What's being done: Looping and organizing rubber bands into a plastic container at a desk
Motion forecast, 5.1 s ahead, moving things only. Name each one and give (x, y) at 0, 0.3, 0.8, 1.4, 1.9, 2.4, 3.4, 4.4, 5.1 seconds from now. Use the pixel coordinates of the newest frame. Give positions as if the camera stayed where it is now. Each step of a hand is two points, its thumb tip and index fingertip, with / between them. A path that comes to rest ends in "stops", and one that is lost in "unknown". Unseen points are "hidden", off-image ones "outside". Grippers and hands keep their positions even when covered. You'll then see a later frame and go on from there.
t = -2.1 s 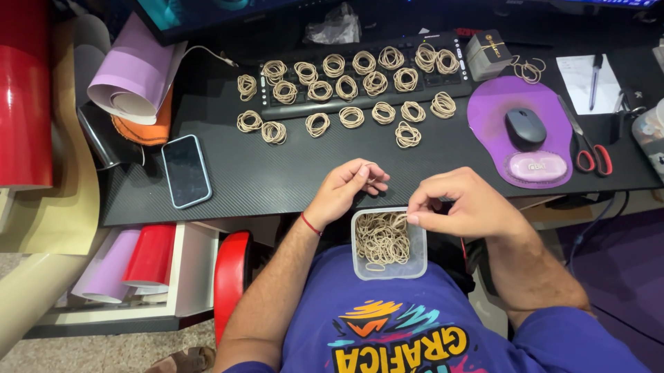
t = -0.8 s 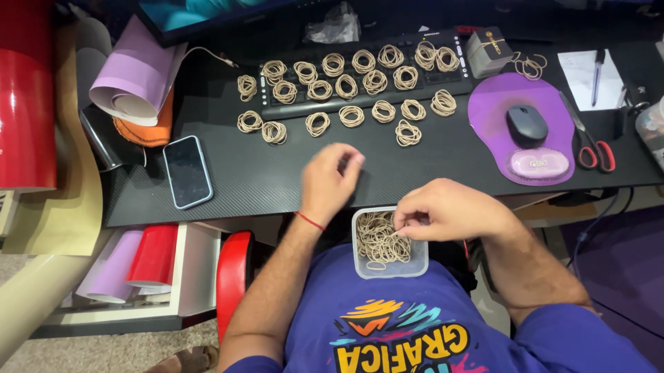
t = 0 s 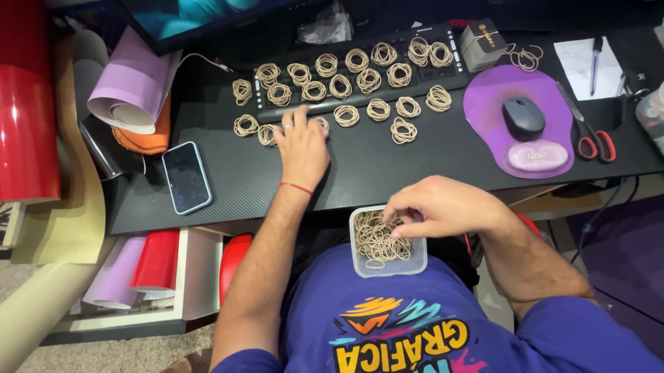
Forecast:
bundle of tan rubber bands: (321, 126) (358, 142) (376, 166) (368, 166) (365, 163) (361, 161) (359, 162) (362, 172) (362, 168)
single tan rubber band: hidden hidden hidden (382, 166) (379, 169) (390, 197) hidden hidden hidden
left hand: (325, 135)/(316, 131) (354, 150)/(355, 155) (369, 159)/(382, 166) (373, 166)/(380, 168) (367, 162)/(376, 166) (360, 156)/(369, 161) (365, 161)/(374, 166) (377, 174)/(381, 179) (373, 169)/(380, 176)
right hand: (391, 238)/(396, 225) (386, 171)/(384, 153) (384, 158)/(381, 154) (389, 160)/(391, 155) (386, 170)/(384, 159) (403, 197)/(397, 188) (395, 171)/(391, 167) (379, 175)/(376, 163) (384, 176)/(384, 175)

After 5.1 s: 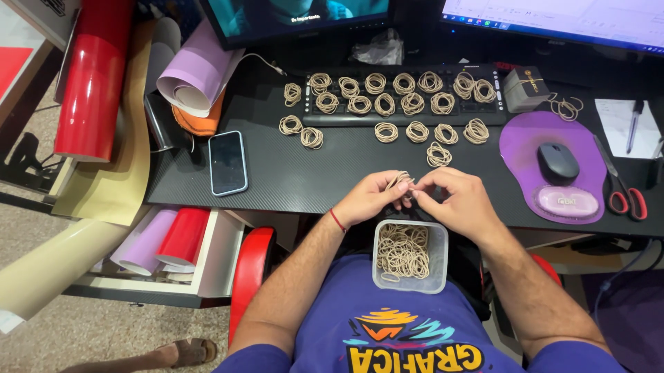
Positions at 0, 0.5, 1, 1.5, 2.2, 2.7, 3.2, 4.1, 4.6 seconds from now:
left hand: (407, 185)/(412, 193) (404, 180)/(412, 186) (407, 186)/(412, 190) (410, 195)/(412, 194) (400, 177)/(411, 180) (405, 187)/(415, 189) (399, 177)/(413, 180) (409, 185)/(416, 196) (402, 179)/(413, 185)
right hand: (418, 192)/(419, 191) (426, 219)/(430, 217) (418, 207)/(414, 198) (415, 191)/(411, 183) (436, 235)/(440, 233) (414, 195)/(413, 186) (426, 227)/(424, 226) (414, 191)/(417, 191) (444, 197)/(449, 195)

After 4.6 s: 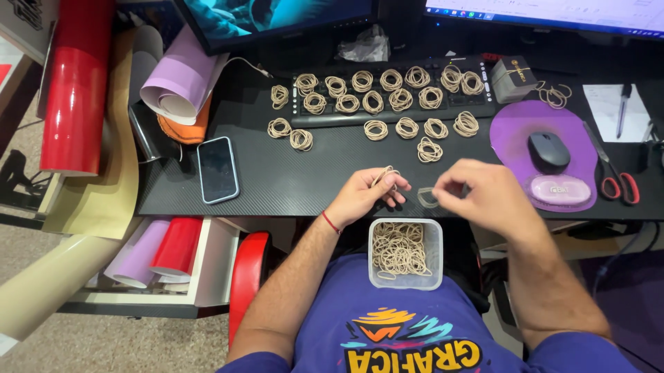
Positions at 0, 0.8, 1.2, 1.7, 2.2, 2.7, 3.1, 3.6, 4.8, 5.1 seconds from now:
single tan rubber band: hidden hidden hidden hidden (406, 180) (422, 183) hidden hidden hidden hidden
left hand: (394, 176)/(406, 182) (393, 178)/(410, 179) (389, 172)/(408, 182) (398, 189)/(411, 183) (398, 187)/(410, 188) (392, 180)/(406, 182) (392, 179)/(408, 191) (403, 191)/(408, 207) (399, 190)/(407, 190) (400, 192)/(408, 192)
right hand: (436, 193)/(441, 191) (404, 195)/(407, 191) (431, 194)/(433, 193) (418, 220)/(416, 209) (416, 187)/(416, 185) (428, 195)/(432, 196) (408, 211)/(404, 201) (406, 191)/(405, 188) (426, 250)/(435, 248) (419, 244)/(427, 244)

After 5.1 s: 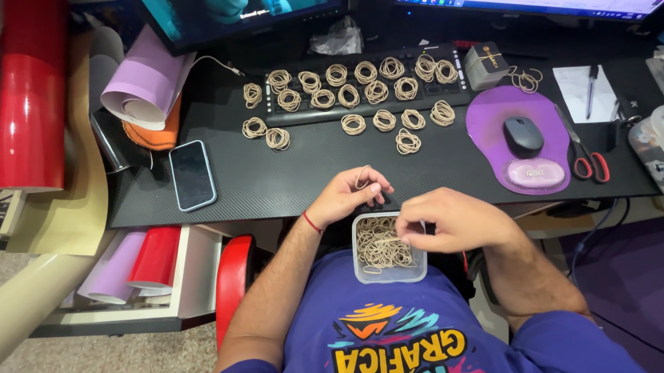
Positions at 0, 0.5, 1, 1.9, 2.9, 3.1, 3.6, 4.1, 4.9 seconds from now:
bundle of tan rubber bands: (277, 139) (277, 139) (277, 139) (277, 138) (378, 182) (378, 183) (378, 183) (380, 183) (375, 180)
left hand: (380, 187)/(388, 185) (382, 197)/(388, 216) (374, 176)/(381, 187) (291, 149)/(278, 145) (377, 189)/(382, 194) (375, 187)/(380, 193) (372, 182)/(379, 189) (372, 179)/(381, 187) (369, 177)/(376, 187)
right hand: (401, 238)/(408, 238) (385, 198)/(380, 194) (396, 210)/(403, 210) (394, 235)/(400, 231) (388, 183)/(388, 182) (391, 181)/(392, 182) (394, 181)/(396, 181) (394, 181)/(396, 182) (393, 211)/(393, 206)

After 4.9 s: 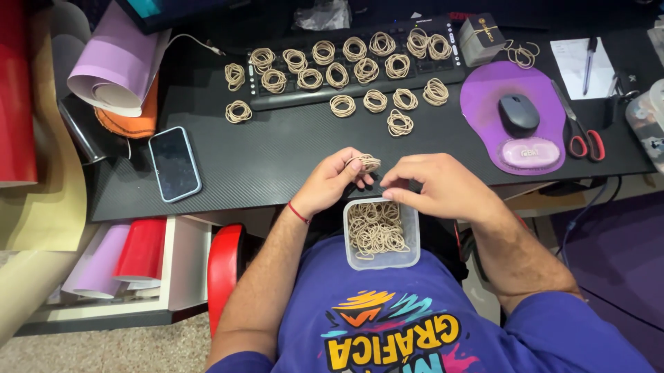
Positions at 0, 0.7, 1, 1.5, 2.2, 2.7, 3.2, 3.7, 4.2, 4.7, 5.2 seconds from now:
clear plastic container of rubber bands: (382, 233) (381, 234) (386, 230) (368, 217) (368, 210) (364, 212) (367, 209) (372, 221) (360, 229) (364, 227) (365, 226)
bundle of tan rubber bands: (367, 163) (364, 163) (359, 160) (354, 155) (350, 151) (343, 150) (348, 151) (356, 157) (357, 156) (349, 151) (349, 151)
left hand: (361, 159)/(368, 170) (354, 157)/(362, 167) (350, 154)/(357, 163) (343, 150)/(349, 158) (338, 145)/(346, 152) (330, 146)/(338, 152) (333, 145)/(340, 154) (343, 150)/(352, 158) (344, 150)/(352, 159) (337, 145)/(345, 151) (340, 145)/(350, 153)
right hand: (386, 195)/(386, 190) (391, 204)/(394, 201) (396, 191)/(389, 189) (371, 180)/(364, 179) (374, 165)/(368, 162) (380, 171)/(371, 151) (382, 187)/(369, 163) (390, 177)/(380, 172) (375, 191)/(363, 185) (372, 182)/(366, 171) (364, 147)/(363, 141)

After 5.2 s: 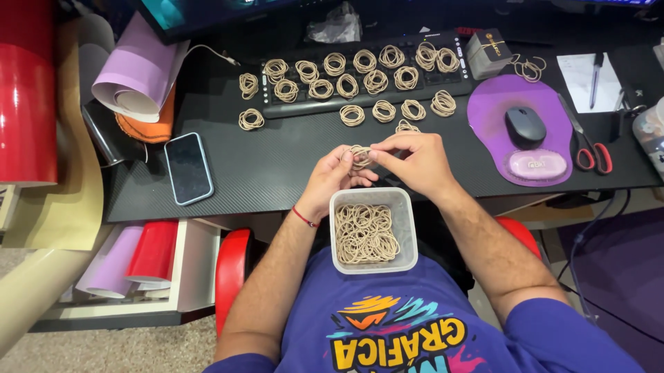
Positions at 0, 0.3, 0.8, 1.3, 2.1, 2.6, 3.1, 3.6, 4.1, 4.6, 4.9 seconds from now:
single tan rubber band: hidden hidden hidden hidden hidden hidden hidden hidden hidden (372, 166) (383, 178)
right hand: (373, 154)/(372, 148) (377, 151)/(376, 146) (388, 196)/(385, 186) (378, 162)/(379, 152) (385, 164)/(386, 158) (384, 166)/(384, 162) (387, 160)/(391, 158) (386, 203)/(387, 195) (381, 164)/(382, 156) (384, 166)/(384, 163) (392, 177)/(395, 175)

